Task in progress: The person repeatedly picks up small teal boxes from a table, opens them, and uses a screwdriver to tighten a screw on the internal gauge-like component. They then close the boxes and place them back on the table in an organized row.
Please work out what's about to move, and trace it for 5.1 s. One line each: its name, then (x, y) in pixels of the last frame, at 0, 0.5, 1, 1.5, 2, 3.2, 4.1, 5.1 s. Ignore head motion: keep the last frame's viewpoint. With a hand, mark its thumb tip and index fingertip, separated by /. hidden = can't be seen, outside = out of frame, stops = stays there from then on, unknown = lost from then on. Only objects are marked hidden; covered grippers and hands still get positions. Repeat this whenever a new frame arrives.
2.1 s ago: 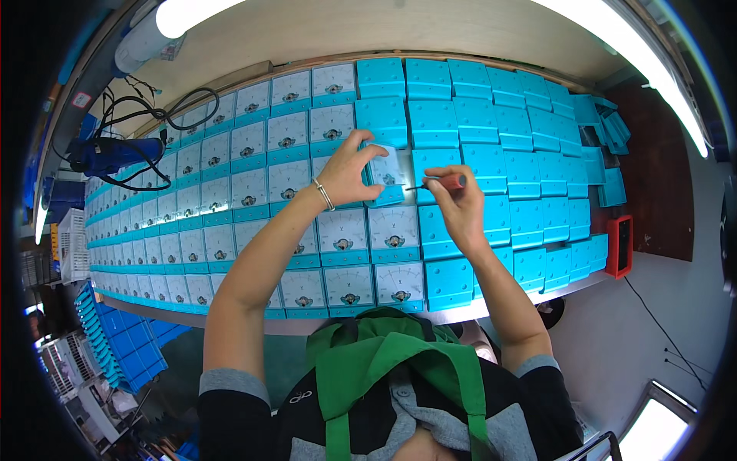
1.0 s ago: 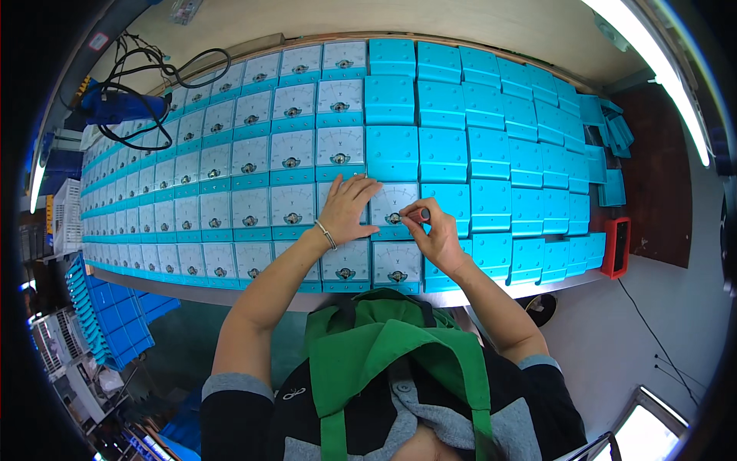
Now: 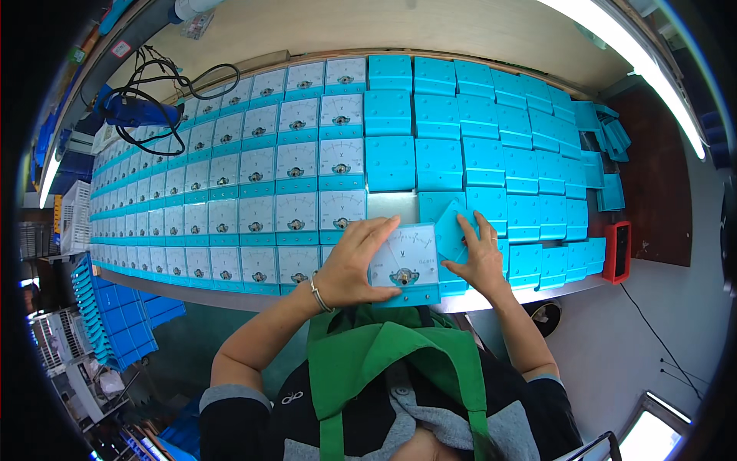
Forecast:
teal voltmeter box: (404, 264) (405, 293) (404, 296) (404, 296) (405, 297) (355, 295) (363, 310) (390, 212)
teal back cover: (454, 232) (453, 238) (453, 238) (453, 238) (453, 238) (382, 296) (363, 308) (390, 212)
teal voltmeter box: (399, 262) (399, 262) (399, 262) (399, 262) (399, 262) (399, 262) (399, 262) (389, 278)
left hand: (393, 292)/(397, 219) (396, 323)/(397, 247) (395, 326)/(394, 253) (395, 326)/(394, 253) unknown
right hand: (447, 262)/(464, 215) (418, 307)/(411, 301) (412, 317)/(409, 305) (412, 321)/(411, 306) (413, 319)/(411, 307) (399, 309)/(392, 275) (382, 308)/(380, 290) (416, 285)/(401, 252)

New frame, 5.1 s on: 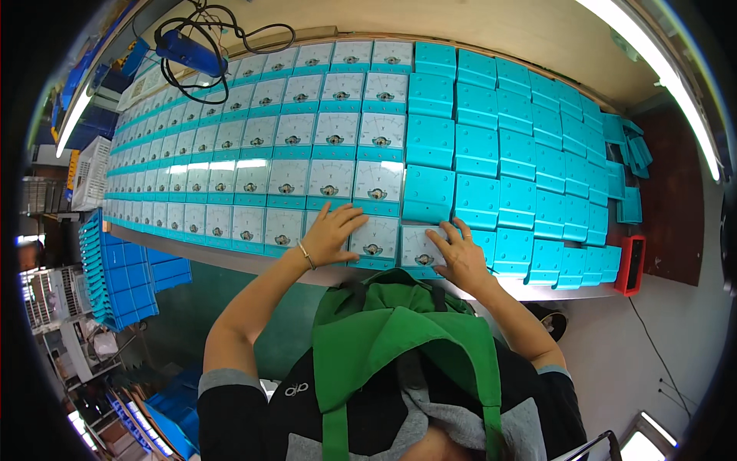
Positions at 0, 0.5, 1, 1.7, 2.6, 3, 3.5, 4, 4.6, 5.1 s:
red-handled screwdriver: hidden hidden hidden hidden hidden hidden (446, 240) hidden hidden (422, 200)
teal voltmeter box: (423, 249) (406, 243) stops
teal voltmeter box: (373, 242) (373, 242) (356, 241) (351, 251) (349, 256) (351, 254) (323, 252) (333, 236) (344, 230) (370, 250)
teal back cover: hidden hidden (400, 242) (428, 223) (428, 223) (428, 223) (425, 218) (373, 232) (351, 230) (369, 250)
left hand: (354, 254)/(366, 218) (369, 264)/(376, 219) (367, 274)/(361, 206) (356, 285)/(356, 199) (355, 288)/(356, 206) (356, 287)/(358, 206) (331, 281)/(333, 225) (339, 238)/(353, 198) (358, 251)/(354, 192) (366, 253)/(367, 228)
right hand: (440, 267)/(430, 231) (408, 266)/(387, 231) (414, 247)/(388, 245) (382, 279)/(379, 269) (379, 281)/(376, 276) (379, 281)/(377, 274) (425, 253)/(430, 221) (397, 261)/(396, 230) (355, 283)/(377, 217) (408, 198)/(408, 190)

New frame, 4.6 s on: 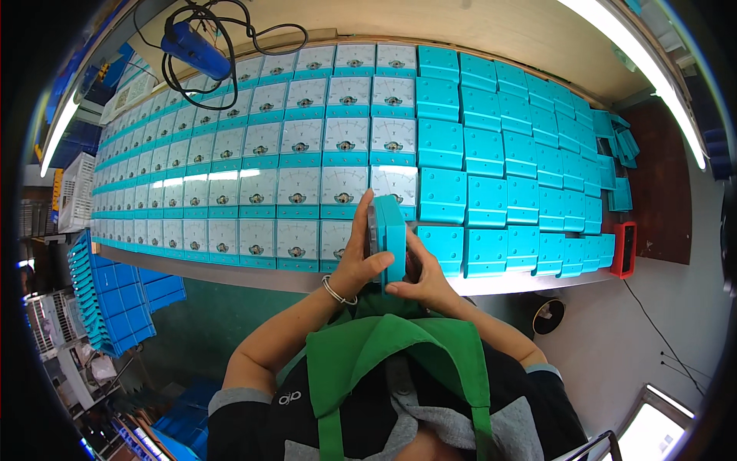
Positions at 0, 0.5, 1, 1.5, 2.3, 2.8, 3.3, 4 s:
red-handled screwdriver: hidden (443, 204) (421, 199) (410, 198) (412, 187) (415, 193) (419, 191) (466, 175)
teal voltmeter box: (385, 240) (396, 255) (396, 246) stops
teal back cover: (394, 239) (396, 255) (396, 246) stops
left hand: (392, 259)/(376, 199) (384, 258)/(383, 233) (386, 273)/(400, 248) (379, 236)/(384, 201) (374, 210)/(379, 165) (372, 209)/(375, 163) (374, 209)/(378, 164) (419, 213)/(430, 188)
right hand: (385, 290)/(399, 222) (430, 203)/(428, 194) (413, 203)/(419, 193) (398, 204)/(412, 195) (401, 199)/(402, 188) (402, 196)/(410, 189) (405, 192)/(414, 187) (456, 171)/(462, 165)

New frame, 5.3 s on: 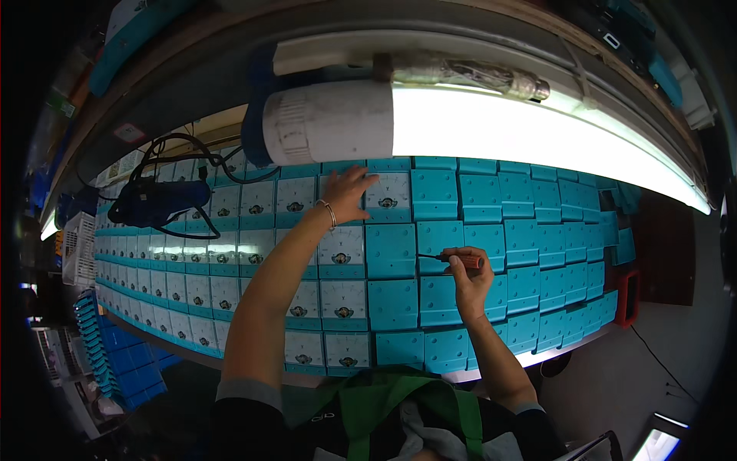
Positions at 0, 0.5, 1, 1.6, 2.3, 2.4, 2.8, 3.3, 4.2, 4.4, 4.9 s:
red-handled screwdriver: (458, 260) (457, 265) (466, 286) (471, 290) (421, 260) (418, 257) (405, 273) (414, 254) (448, 258) (439, 261) (432, 275)
teal voltmeter box: (388, 164) hidden hidden (395, 157) (387, 252) (388, 251) (388, 250) (389, 250) (382, 169) (381, 166) (380, 158)
left hand: (365, 214)/(374, 175) (396, 219)/(415, 195) (381, 166)/(380, 144) (381, 176)/(383, 134) (377, 267)/(388, 216) (378, 267)/(388, 215) (379, 268)/(388, 216) (382, 267)/(389, 214) (375, 195)/(368, 148) (386, 154)/(385, 130) (359, 171)/(363, 146)
right hand: (453, 257)/(458, 250) (456, 264)/(462, 256) (469, 286)/(475, 279) (467, 293)/(475, 281) (416, 260)/(423, 253) (407, 260)/(417, 252) (389, 270)/(400, 263) (401, 257)/(405, 251) (438, 254)/(442, 249) (430, 258)/(435, 252) (428, 274)/(432, 267)

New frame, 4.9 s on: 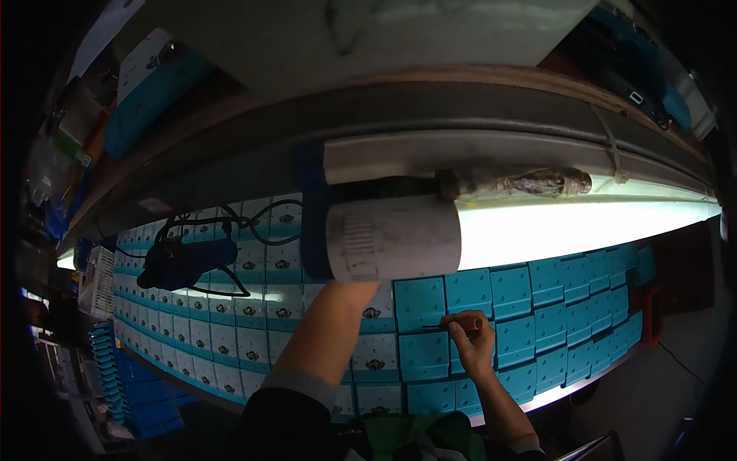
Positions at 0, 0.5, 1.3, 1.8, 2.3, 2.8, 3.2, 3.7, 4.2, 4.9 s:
red-handled screwdriver: (458, 325) (440, 326) (399, 311) (377, 316) (385, 302) (380, 309) (389, 303) (431, 316) (419, 299) (395, 247)
teal voltmeter box: (365, 206) (368, 205) (365, 258) (364, 302) (363, 302) (362, 303) (362, 301) (367, 207) stops
left hand: (379, 223)/(381, 198) (357, 215)/(366, 184) unknown
right hand: (454, 324)/(458, 317) (432, 327)/(437, 318) (391, 313)/(400, 303) (363, 319)/(373, 311) (368, 309)/(377, 300) (367, 313)/(373, 305) (376, 308)/(382, 299) (420, 315)/(429, 307) (406, 301)/(413, 290) (391, 245)/(398, 239)

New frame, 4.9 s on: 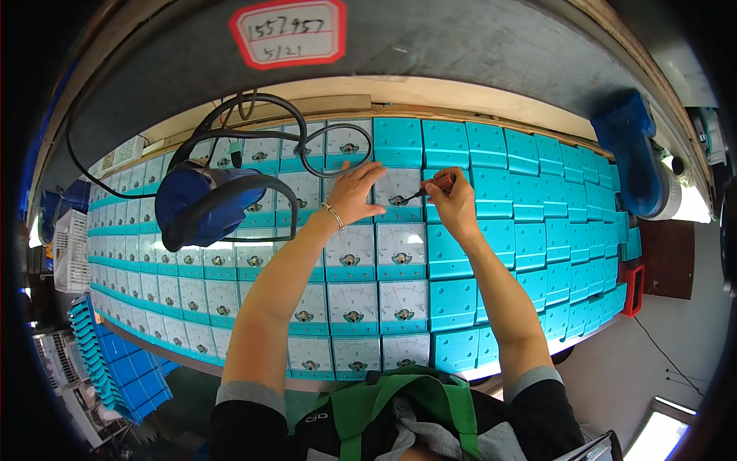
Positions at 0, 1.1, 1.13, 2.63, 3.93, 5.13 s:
red-handled screwdriver: (432, 188) (422, 190) (420, 190) (462, 224) (445, 274) (428, 251)
teal voltmeter box: (398, 195) (400, 194) (399, 194) (398, 194) (406, 255) (405, 257)
left hand: (380, 212)/(383, 170) (382, 211)/(384, 169) (382, 211)/(383, 169) (372, 208)/(383, 178) (380, 271)/(391, 225) (389, 266)/(392, 213)
right hand: (428, 186)/(435, 180) (403, 195)/(418, 189) (402, 196)/(418, 190) (452, 225)/(459, 216) (434, 278)/(445, 266) (417, 260)/(425, 252)

